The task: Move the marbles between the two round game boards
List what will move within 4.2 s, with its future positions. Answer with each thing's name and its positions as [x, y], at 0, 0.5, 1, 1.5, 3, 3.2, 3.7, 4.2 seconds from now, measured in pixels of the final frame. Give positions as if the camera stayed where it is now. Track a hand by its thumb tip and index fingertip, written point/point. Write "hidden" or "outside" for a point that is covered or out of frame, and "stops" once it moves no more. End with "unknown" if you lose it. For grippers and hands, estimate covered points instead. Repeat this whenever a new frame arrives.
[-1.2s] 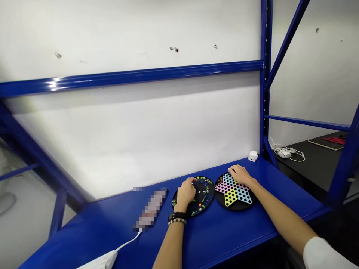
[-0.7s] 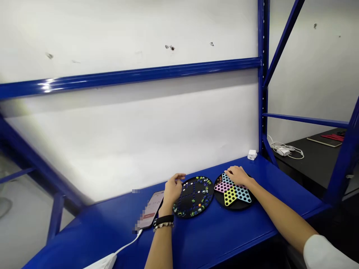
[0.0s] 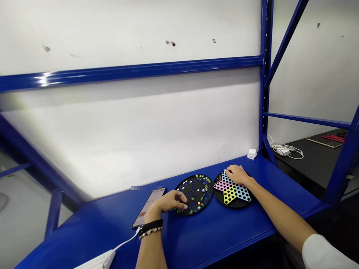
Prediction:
left hand: [185, 207]/[187, 203] [184, 213]/[187, 206] [189, 180]/[186, 179] [211, 185]/[211, 178] [209, 187]/[208, 180] [198, 183]/[199, 177] [197, 183]/[198, 178] [201, 181]/[201, 176]
right hand: [224, 169]/[230, 177] [224, 169]/[231, 177] [221, 169]/[222, 173] [212, 181]/[214, 186] [220, 173]/[220, 175] [231, 169]/[230, 170] [228, 169]/[228, 173] [227, 170]/[228, 173]

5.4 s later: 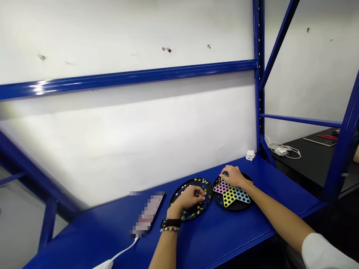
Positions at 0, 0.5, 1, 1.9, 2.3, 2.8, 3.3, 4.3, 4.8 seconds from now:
left hand: [205, 198]/[205, 198] [208, 206]/[209, 204] [208, 206]/[207, 205] [208, 194]/[208, 198] [207, 202]/[206, 206] [207, 190]/[209, 191] [188, 222]/[190, 217] [214, 192]/[218, 192] [202, 194]/[206, 190]
right hand: [220, 174]/[222, 177] [221, 174]/[223, 178] [221, 174]/[223, 178] [220, 175]/[222, 179] [220, 176]/[222, 180] [220, 175]/[222, 180] [220, 175]/[222, 179] [220, 176]/[222, 179] [210, 192]/[207, 191]

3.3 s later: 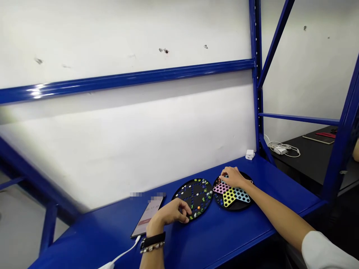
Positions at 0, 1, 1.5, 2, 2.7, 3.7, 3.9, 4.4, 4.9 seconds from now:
left hand: [189, 223]/[191, 217] [214, 192]/[218, 192] [202, 194]/[206, 190] [204, 193]/[208, 190] [205, 192]/[209, 190] [196, 194]/[197, 193] [196, 195]/[198, 195] [187, 192]/[186, 188] [178, 194]/[179, 193]
right hand: [220, 175]/[222, 179] [220, 176]/[222, 179] [210, 192]/[207, 192] [208, 198]/[207, 197] [205, 196]/[210, 195] [214, 173]/[215, 178] [211, 176]/[213, 181] stops

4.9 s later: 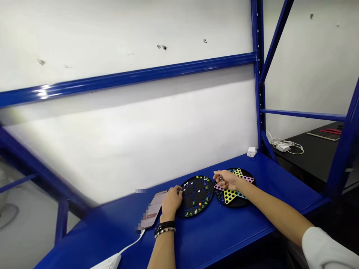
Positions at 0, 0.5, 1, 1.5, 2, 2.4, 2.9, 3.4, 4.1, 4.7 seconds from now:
bunch of white-swirled glass marbles: [220, 179] [217, 186] [220, 181] [219, 182] [217, 183] [225, 174] [224, 175] [223, 179] hidden hidden
left hand: [180, 191]/[181, 190] [211, 182]/[211, 176] [200, 213]/[197, 213] [201, 210]/[200, 209] [212, 184]/[212, 181] [203, 176]/[206, 172] [207, 181]/[208, 180] [220, 175]/[220, 175] [212, 173]/[212, 174] [198, 174]/[198, 176]
right hand: [213, 173]/[215, 178] [209, 178]/[213, 186] [213, 174]/[218, 180] [212, 175]/[216, 182] [211, 173]/[212, 183] [222, 166]/[221, 171] [220, 166]/[220, 173] [216, 168]/[218, 176] [224, 197]/[231, 201] [234, 206]/[231, 205]

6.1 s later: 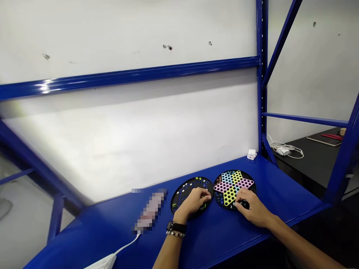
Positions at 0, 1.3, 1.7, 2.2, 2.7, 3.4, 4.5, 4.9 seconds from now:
left hand: [211, 196]/[211, 200] [183, 216]/[186, 213] [178, 210]/[179, 202] [189, 198]/[190, 196] [191, 188]/[195, 184] [204, 178]/[203, 177] [227, 208]/[228, 206] [192, 199]/[192, 197]
right hand: [236, 203]/[238, 207] [220, 193]/[218, 207] [221, 192]/[218, 209] [224, 189]/[214, 206] [217, 205]/[218, 211] [216, 202]/[218, 211] [219, 194]/[222, 210] [229, 172]/[237, 181]

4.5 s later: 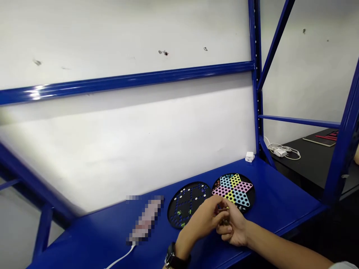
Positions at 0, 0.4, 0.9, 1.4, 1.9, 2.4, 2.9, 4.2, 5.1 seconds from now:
bunch of yellow glass marbles: [225, 220] hidden hidden hidden hidden hidden hidden [244, 183] [244, 183]
bunch of green glass marbles: hidden [201, 214] [201, 214] [201, 214] [201, 214] hidden hidden [223, 202] [218, 209]
left hand: [225, 213]/[227, 212] [190, 206]/[190, 204] [192, 211]/[192, 213] [197, 212]/[194, 225] [195, 195]/[193, 208] [207, 200]/[204, 203] [207, 202]/[205, 210] [217, 196]/[219, 197] [200, 206]/[201, 210]
right hand: [218, 199]/[221, 216] [227, 176]/[236, 185] [238, 173]/[241, 176] [236, 172]/[238, 172] [237, 175]/[241, 177] stops

